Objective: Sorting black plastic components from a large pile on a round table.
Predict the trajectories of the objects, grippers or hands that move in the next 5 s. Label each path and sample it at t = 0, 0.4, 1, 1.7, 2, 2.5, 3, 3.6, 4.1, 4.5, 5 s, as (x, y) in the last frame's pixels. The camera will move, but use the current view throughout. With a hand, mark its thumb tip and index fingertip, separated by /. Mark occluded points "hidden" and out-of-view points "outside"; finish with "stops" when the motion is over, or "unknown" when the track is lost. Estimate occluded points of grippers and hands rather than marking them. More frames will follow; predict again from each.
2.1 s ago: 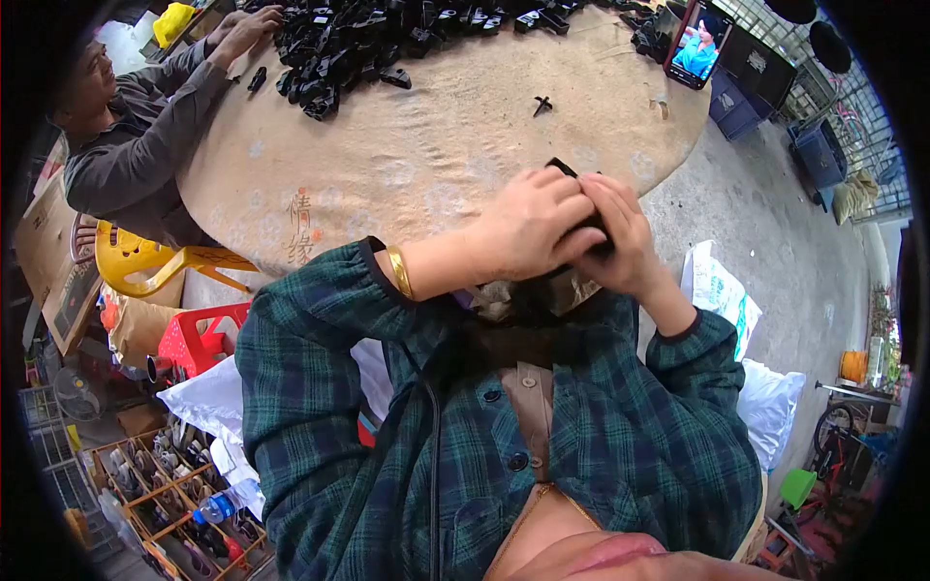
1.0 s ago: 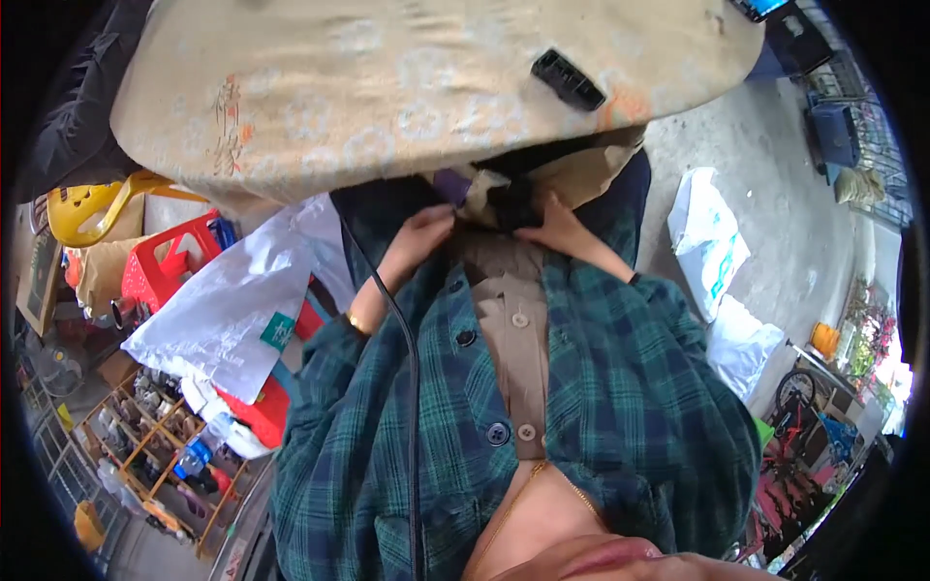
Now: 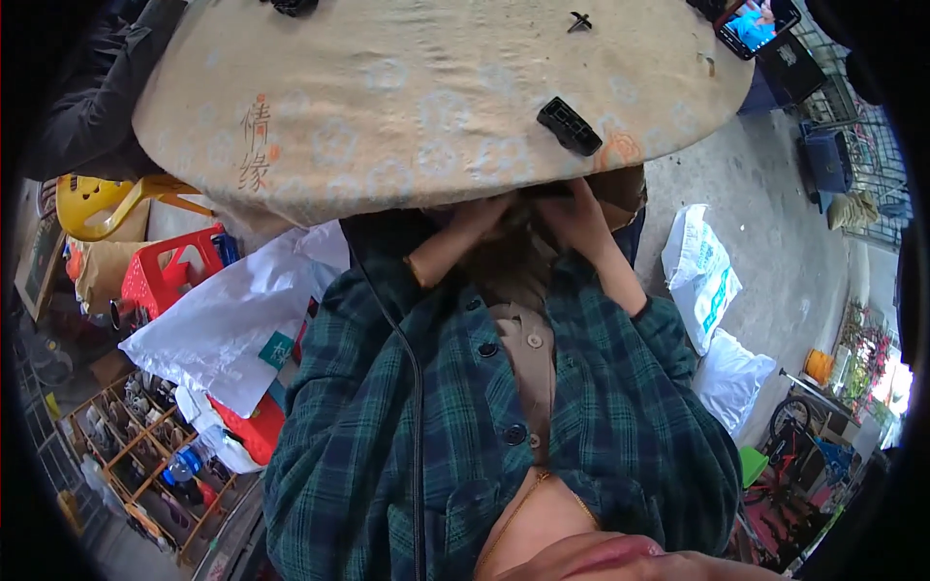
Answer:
brown woven sack: (559, 208) (529, 223) (564, 213) (537, 219) (543, 218) (535, 216) (537, 214) (532, 218) (537, 222) (537, 225) (545, 224)
left hand: (508, 195)/(508, 189) (477, 260)/(482, 252) (489, 254)/(494, 243) (507, 255)/(515, 246) (508, 263)/(515, 254) (495, 232)/(503, 234) (517, 222)/(526, 217) (517, 206)/(510, 193) (512, 274)/(517, 252) (523, 275)/(534, 251) (525, 245)/(531, 217)
right hand: (550, 202)/(549, 181) (600, 138)/(609, 98) (533, 259)/(524, 249) (524, 258)/(527, 251) (508, 253)/(509, 248) (482, 262)/(485, 241) (508, 266)/(520, 223) (562, 210)/(565, 194) (518, 257)/(511, 252) (526, 269)/(518, 248) (566, 188)/(569, 170)

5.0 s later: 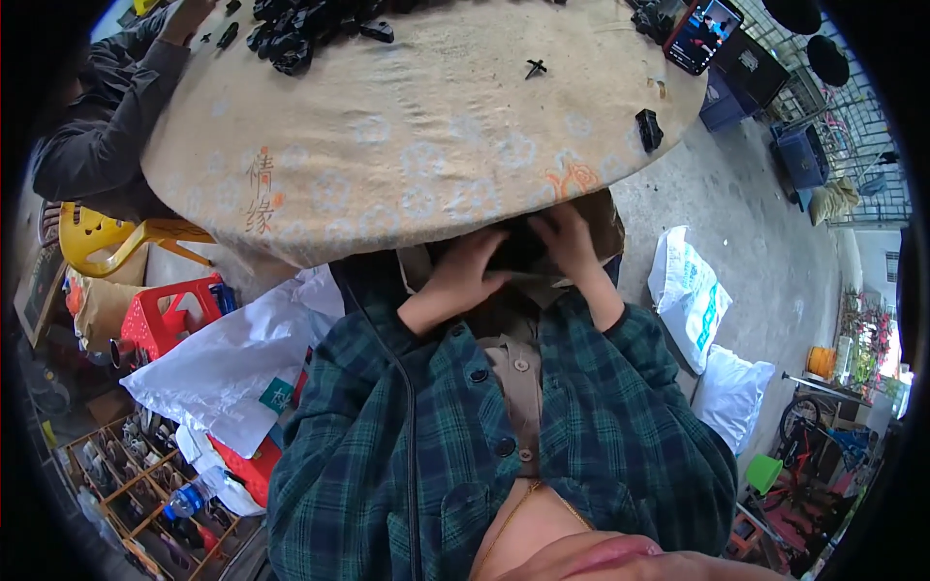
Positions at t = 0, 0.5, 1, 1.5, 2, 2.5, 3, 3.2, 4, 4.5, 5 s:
brown woven sack: (520, 259) (515, 261) (499, 258) stops
large pile of black plastic components: (334, 22) (334, 22) (334, 22) (334, 22) outside outside outside outside outside outside outside
left hand: (505, 280)/(508, 254) (456, 315)/(469, 300) (252, 249)/(268, 245) (348, 49)/(285, 9) (440, 54)/outside (447, 52)/outside (459, 42)/outside (478, 37)/outside (475, 54)/outside (477, 54)/(446, 2) (475, 58)/(450, 5)
right hand: (538, 224)/(540, 208) (647, 137)/(660, 119) (529, 266)/(520, 240) (567, 64)/(565, 35) outside outside outside outside outside outside outside

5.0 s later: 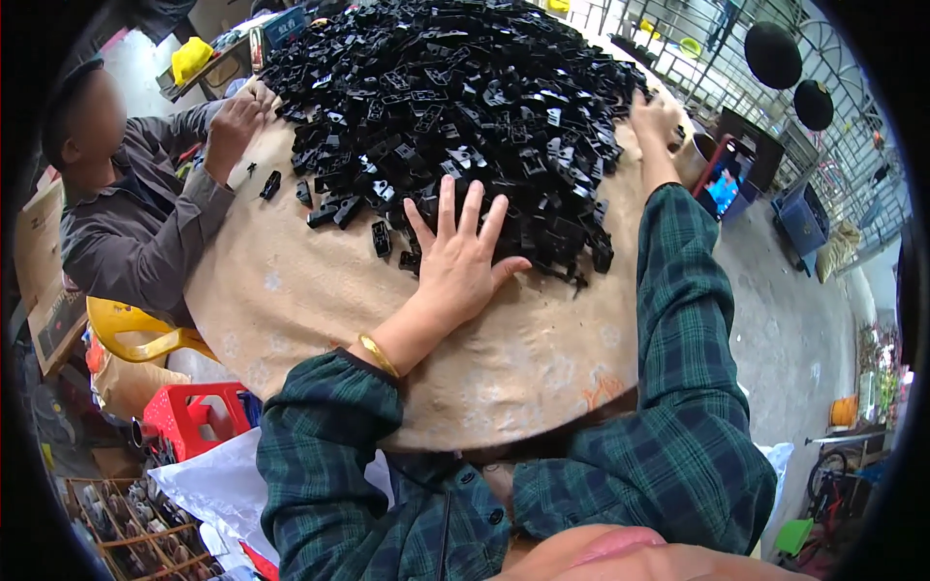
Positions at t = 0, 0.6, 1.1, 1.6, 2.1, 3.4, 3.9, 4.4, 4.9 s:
large pile of black plastic components: (450, 123) (444, 138) (448, 144) (435, 201) (468, 192) stops
black plastic component: hidden hidden hidden hidden (559, 237) (501, 220) (492, 224) stops
left hand: (521, 262)/(496, 200) (524, 262)/(502, 201) (524, 248)/(499, 191) (534, 280)/(546, 242) (531, 238)/(542, 204) (490, 222)/(477, 194) (475, 213)/(472, 177) (481, 216)/(477, 178) (475, 218)/(468, 178)
right hand: (628, 90)/(650, 91) (637, 90)/(637, 106) (546, 99)/(547, 89) (577, 168)/(577, 144) (559, 233)/(556, 209) (509, 203)/(496, 176) (510, 197)/(487, 174) (505, 216)/(498, 192) (499, 226)/(503, 209)

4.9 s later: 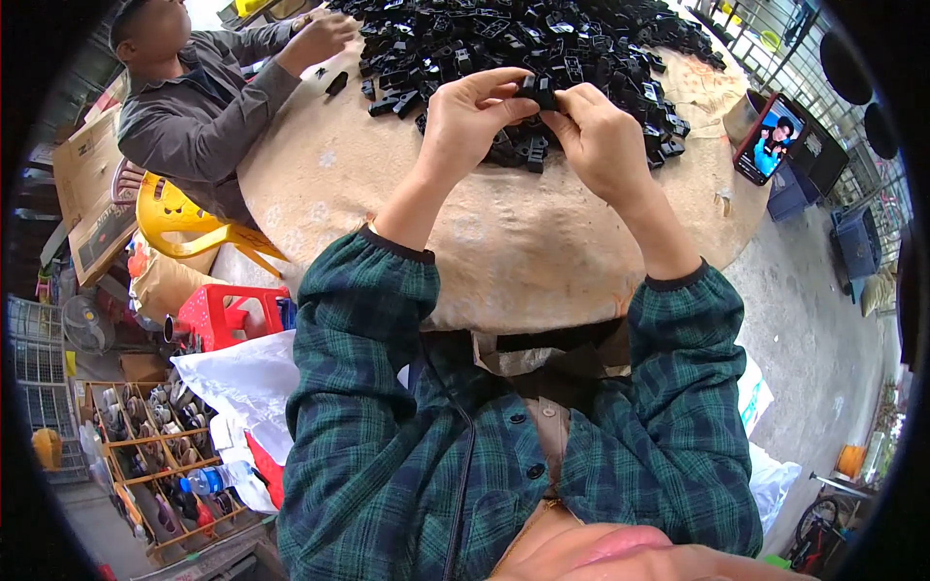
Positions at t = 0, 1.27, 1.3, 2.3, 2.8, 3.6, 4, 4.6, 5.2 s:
black plastic component: (536, 92) (556, 241) stops
black plastic component: hidden (518, 144) (522, 143) (530, 93) (533, 91) (511, 126) (542, 216) stops
black plastic component: hidden hidden hidden hidden hidden hidden (530, 161) (534, 93) (522, 105)
left hand: (529, 103)/(527, 70) (496, 148)/(503, 132) (499, 144)/(504, 128) (521, 94)/(513, 77) (536, 104)/(529, 76) (519, 139)/(527, 116) (520, 151)/(495, 134) (529, 106)/(526, 91) (532, 101)/(531, 85)
right hand: (551, 113)/(557, 101) (531, 151)/(535, 129) (534, 148)/(537, 124) (552, 113)/(543, 74) (553, 114)/(545, 74) (538, 153)/(520, 108) (547, 165)/(546, 151) (549, 106)/(548, 80) (535, 121)/(533, 91)

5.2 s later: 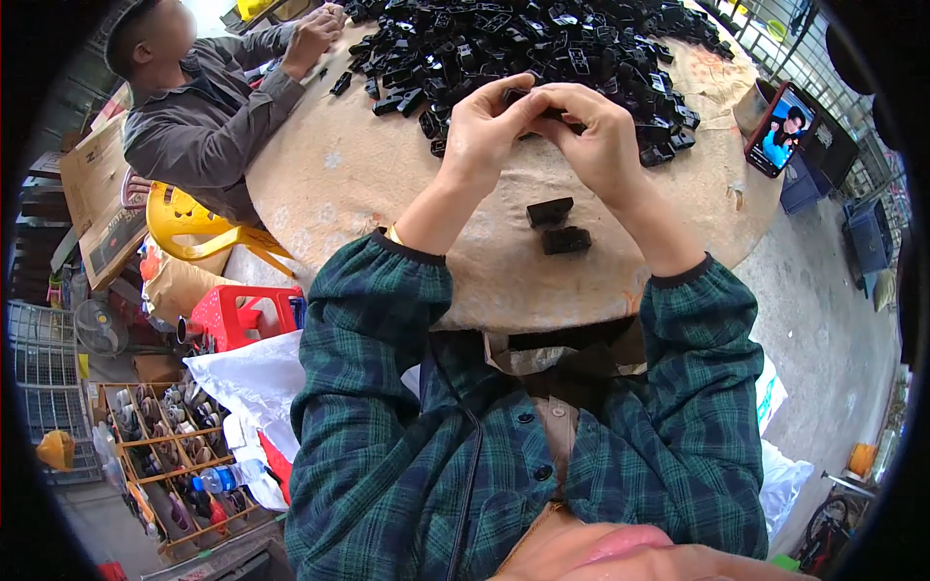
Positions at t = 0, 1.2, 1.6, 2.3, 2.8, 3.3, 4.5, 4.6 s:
black plastic component: (526, 102) (566, 198) stops
black plastic component: hidden (554, 120) (537, 91) (531, 91) (534, 98) (517, 215) stops
black plastic component: hidden hidden hidden hidden hidden (572, 112) (555, 93) (551, 87)
left hand: (537, 97)/(535, 81) (502, 140)/(496, 123) (528, 106)/(517, 89) (536, 116)/(532, 91) (536, 97)/(538, 75) (536, 162)/(534, 146) (563, 120)/(549, 96) (552, 103)/(542, 84)
right hand: (541, 118)/(538, 86) (562, 124)/(553, 85) (549, 122)/(546, 76) (556, 106)/(546, 79) (540, 115)/(549, 59) (564, 111)/(564, 88) (567, 95)/(563, 76) (563, 108)/(557, 85)

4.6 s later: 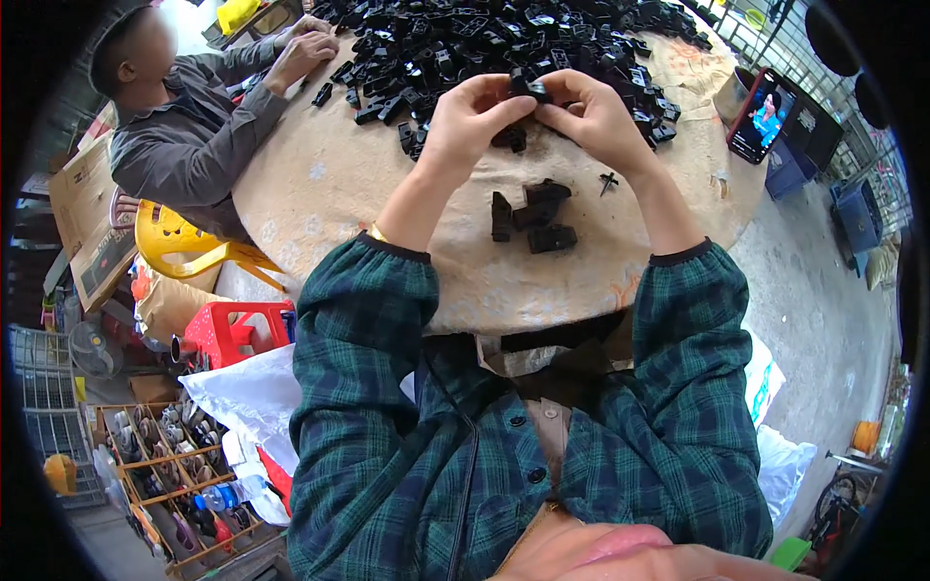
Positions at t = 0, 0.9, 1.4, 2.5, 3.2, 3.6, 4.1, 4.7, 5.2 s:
black plastic component: (527, 87) (522, 79) (494, 86) (551, 191) stops
black plastic component: hidden hidden hidden (548, 111) (520, 90) (527, 95) (520, 87) (483, 86) (472, 190)
left hand: (529, 103)/(519, 84) (518, 97)/(518, 73) (504, 89)/(513, 84) (502, 143)/(517, 111) (506, 88)/(516, 78) (516, 96)/(519, 78) (508, 91)/(504, 73) (503, 86)/(503, 60) (513, 151)/(496, 137)
right hand: (540, 107)/(533, 84) (535, 91)/(537, 61) (528, 106)/(513, 74) (551, 116)/(548, 89) (535, 101)/(533, 77) (538, 109)/(524, 80) (536, 108)/(530, 72) (548, 86)/(549, 52) (537, 104)/(520, 79)

